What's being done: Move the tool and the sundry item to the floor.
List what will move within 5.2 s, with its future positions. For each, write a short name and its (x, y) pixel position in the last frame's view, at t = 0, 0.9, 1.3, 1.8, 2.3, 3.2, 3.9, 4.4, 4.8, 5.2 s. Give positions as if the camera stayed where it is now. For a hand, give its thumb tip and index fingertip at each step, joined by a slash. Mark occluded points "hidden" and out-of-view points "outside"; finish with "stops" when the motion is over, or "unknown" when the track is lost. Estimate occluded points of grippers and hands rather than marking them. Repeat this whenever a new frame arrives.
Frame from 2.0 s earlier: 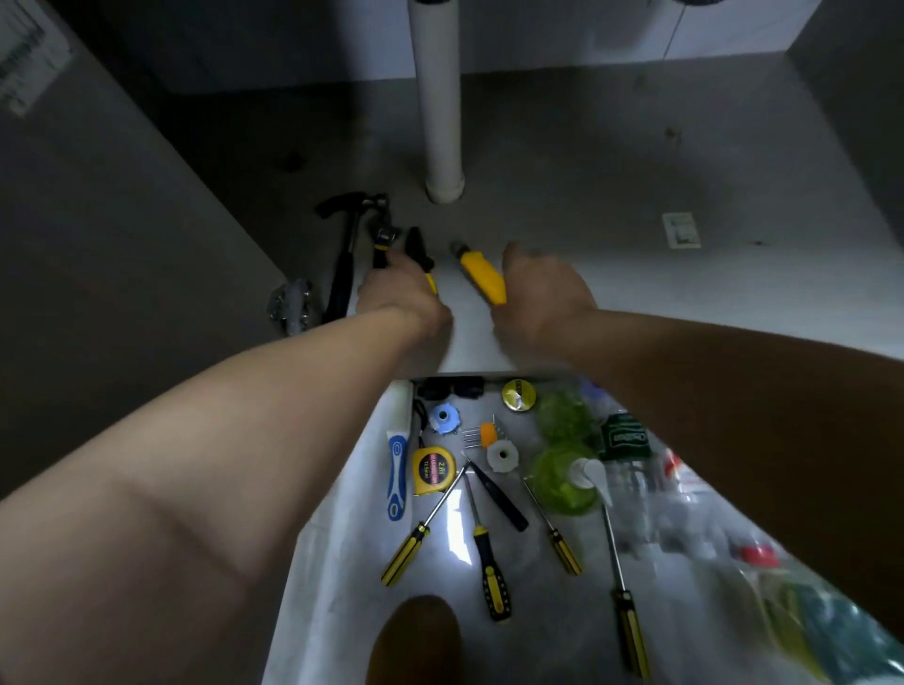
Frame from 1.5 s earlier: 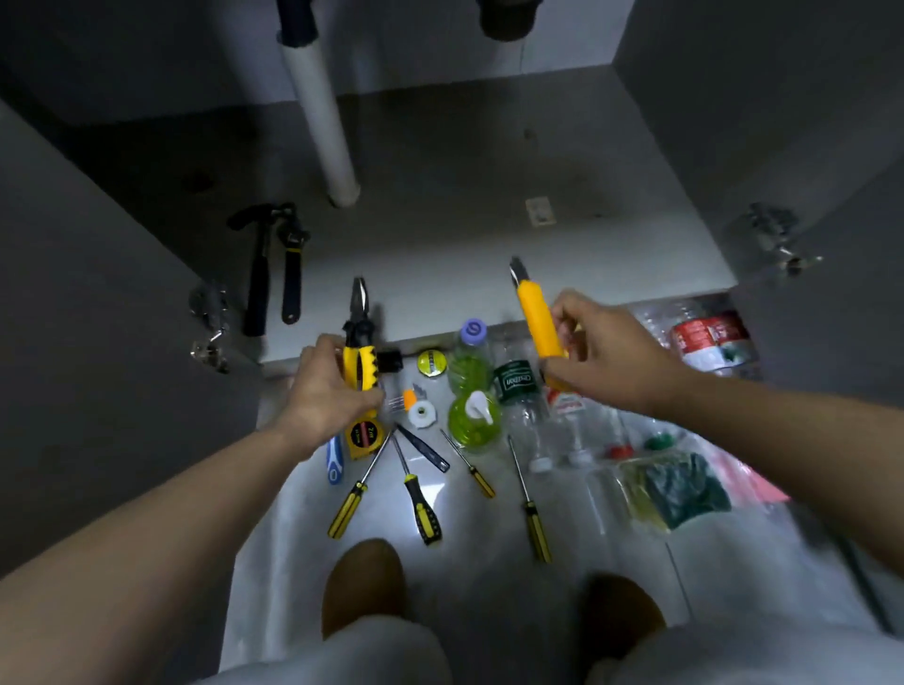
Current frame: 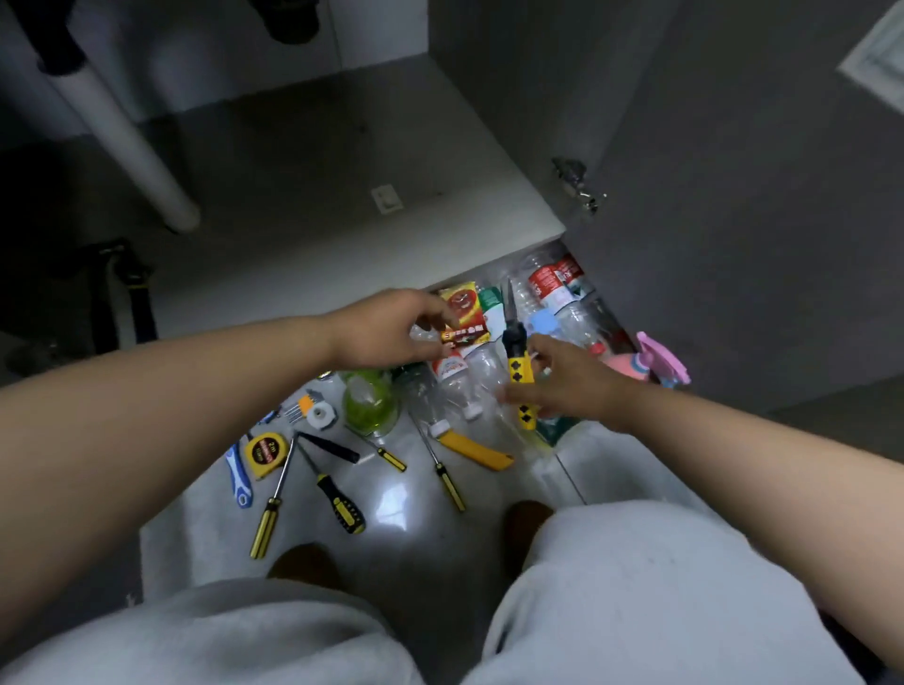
yellow-handled pliers: (518, 360) (559, 465) (580, 471) stops
black-handled claw hammer: (99, 297) (99, 297) (99, 297) (99, 297) (104, 273) (246, 271) (363, 460) (404, 495) (388, 486) (387, 497)
adjustable wrench: (140, 297) (140, 297) (140, 297) (140, 297) (140, 297) (139, 297) (224, 475) (270, 512) (258, 513) (263, 502)
left hand: (451, 351)/(462, 325) (446, 371)/(465, 361) (252, 315)/(260, 298) (136, 316)/(95, 304) (141, 308)/(130, 307) (156, 319)/(127, 317) (231, 481)/(225, 505) (273, 527)/(275, 513) (251, 537)/(250, 512) (254, 525)/(265, 499)
right hand: (496, 393)/(517, 372) (560, 460)/(580, 468) (412, 308)/(437, 323) (239, 275)/(274, 284) (202, 286)/(199, 298) (232, 262)/(220, 266) (317, 456)/(324, 466) (395, 499)/(395, 499) (383, 492)/(370, 470) (388, 493)/(382, 483)

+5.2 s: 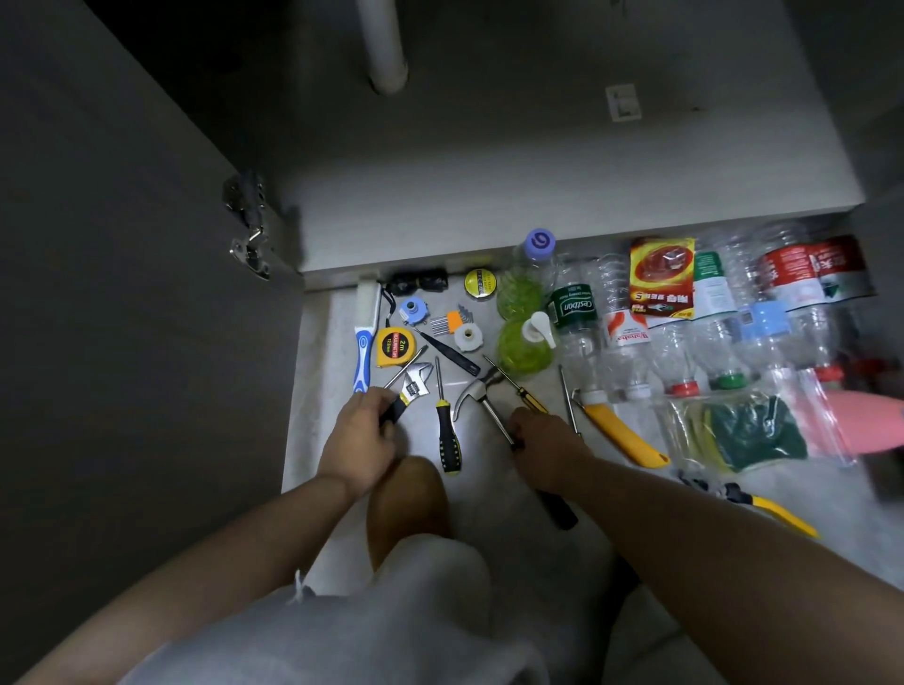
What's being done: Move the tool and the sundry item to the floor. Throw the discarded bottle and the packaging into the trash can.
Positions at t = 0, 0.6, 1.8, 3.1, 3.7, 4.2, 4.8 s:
red and yellow battery packaging: (662, 278) (662, 278) (676, 298) (659, 219) outside outside outside
red-capped red-label bottle: (671, 342) (671, 342) (671, 342) (675, 302) outside hidden outside
left hand: (385, 425)/(399, 403) (532, 288)/(547, 287) (655, 255)/(663, 231) (662, 217)/(658, 204) outside unknown
right hand: (521, 446)/(514, 432) (670, 403)/(658, 355) (683, 292)/(712, 255) (658, 337)/(699, 322) outside unknown

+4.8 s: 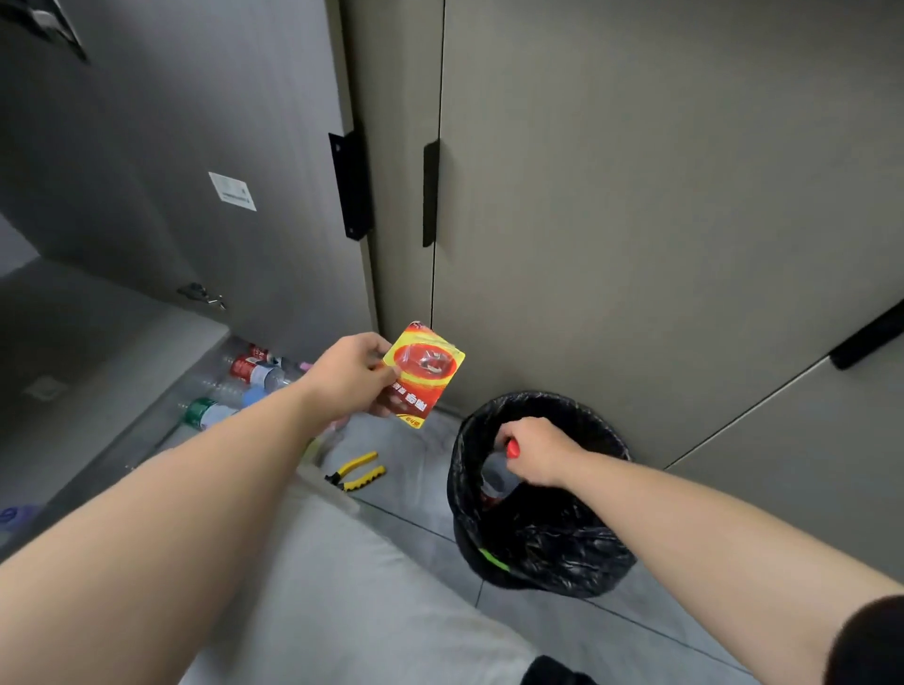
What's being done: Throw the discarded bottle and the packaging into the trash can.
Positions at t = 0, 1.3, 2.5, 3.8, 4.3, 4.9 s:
red and yellow battery packaging: (420, 373) (556, 464) hidden hidden hidden hidden
white-capped orange-and-white-label bottle: (186, 483) (186, 483) (186, 483) (150, 452) (25, 456) (83, 432)
dark-green-label bottle: (173, 520) (173, 520) (173, 520) hidden (162, 495) (188, 447)
left hand: (399, 362)/(396, 362) (413, 384)/(421, 392) (121, 453)/(133, 454) (122, 441)/(121, 453) (14, 444)/(23, 453) (68, 411)/(49, 436)
right hand: (513, 462)/(498, 455) (562, 427)/(548, 433) (230, 418)/(235, 431) (181, 479)/(174, 467) (155, 526)/(183, 487) (175, 458)/(198, 433)

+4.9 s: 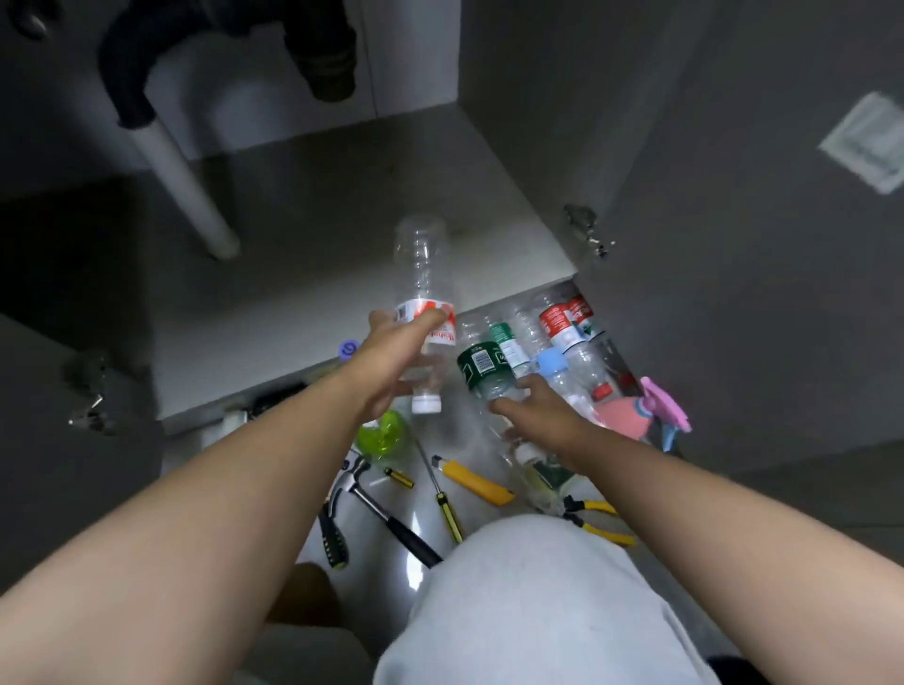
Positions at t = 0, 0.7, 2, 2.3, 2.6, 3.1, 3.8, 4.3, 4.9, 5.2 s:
white-capped orange-and-white-label bottle: (425, 311) outside outside outside outside outside outside outside stops
dark-green-label bottle: (497, 395) outside outside outside stops
left hand: (453, 312)/(417, 314) outside/(886, 606) outside outside outside outside outside (698, 459)/(684, 456) (457, 408)/(462, 413) (453, 404)/(458, 403)
right hand: (485, 402)/(509, 383) outside outside outside outside outside outside (874, 590)/(849, 588) (522, 416)/(536, 384) (493, 385)/(520, 363)

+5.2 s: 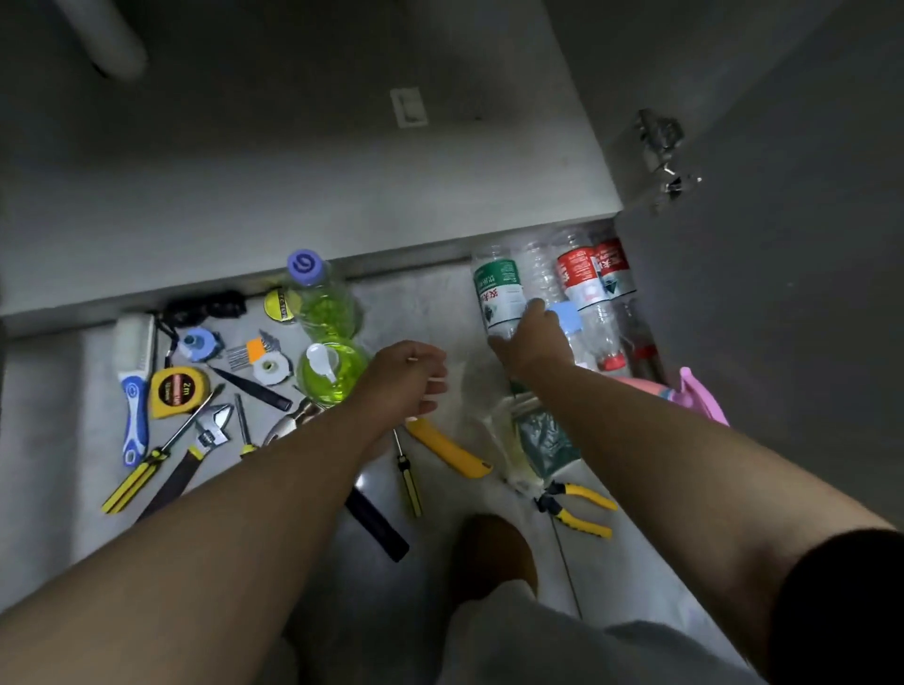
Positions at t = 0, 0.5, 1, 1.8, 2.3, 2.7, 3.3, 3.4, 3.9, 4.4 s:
green-capped green-and-white-label bottle: (503, 308) (466, 336) (443, 349) (518, 348) outside outside outside outside hidden hidden
blue-label bottle: (562, 316) (562, 316) (546, 314) (636, 314) hidden outside outside outside outside outside
left hand: (440, 359)/(448, 360) (469, 317)/(471, 333) (455, 329)/(455, 344) (533, 323)/(529, 347) outside outside outside outside outside outside
right hand: (490, 337)/(527, 314) (454, 366)/(470, 347) (533, 330)/(573, 300) (623, 309)/(660, 294) outside outside outside outside unknown

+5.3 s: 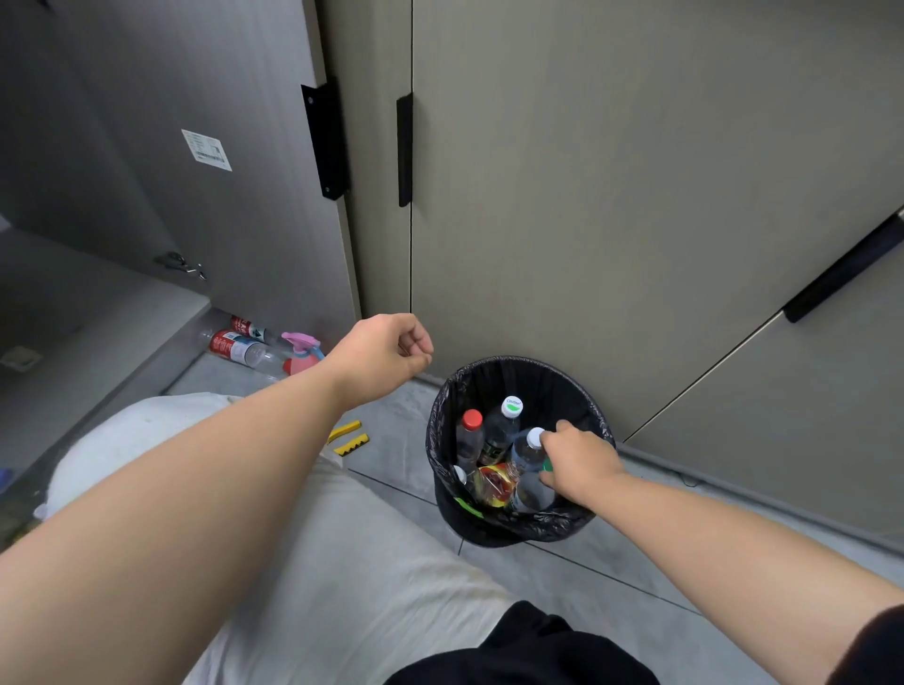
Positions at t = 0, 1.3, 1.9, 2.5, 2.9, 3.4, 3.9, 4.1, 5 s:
green-capped green-and-white-label bottle: (535, 487) hidden hidden hidden hidden hidden hidden hidden (522, 502)
red-capped red-label bottle: (243, 350) (243, 350) (220, 358) (176, 406) (173, 419) (165, 426) (167, 406) (152, 388) (389, 330)
red-capped red-label bottle: (256, 332) (256, 332) (256, 332) (256, 332) (251, 329) (246, 344) (215, 343) (205, 342) (476, 342)
left hand: (423, 357)/(429, 356) (153, 406)/(163, 406) (170, 416)/(175, 412) (177, 399)/(183, 400) (174, 413)/(179, 417) (167, 419)/(171, 423) (160, 401)/(167, 409) (145, 380)/(143, 388) (395, 266)/(382, 274)
right hand: (541, 473)/(549, 450) (232, 378)/(244, 351) (211, 367)/(238, 359) (210, 374)/(226, 371) (238, 369)/(247, 334) (246, 383)/(260, 342) (208, 343)/(226, 329) (198, 318)/(211, 309) (456, 257)/(477, 252)

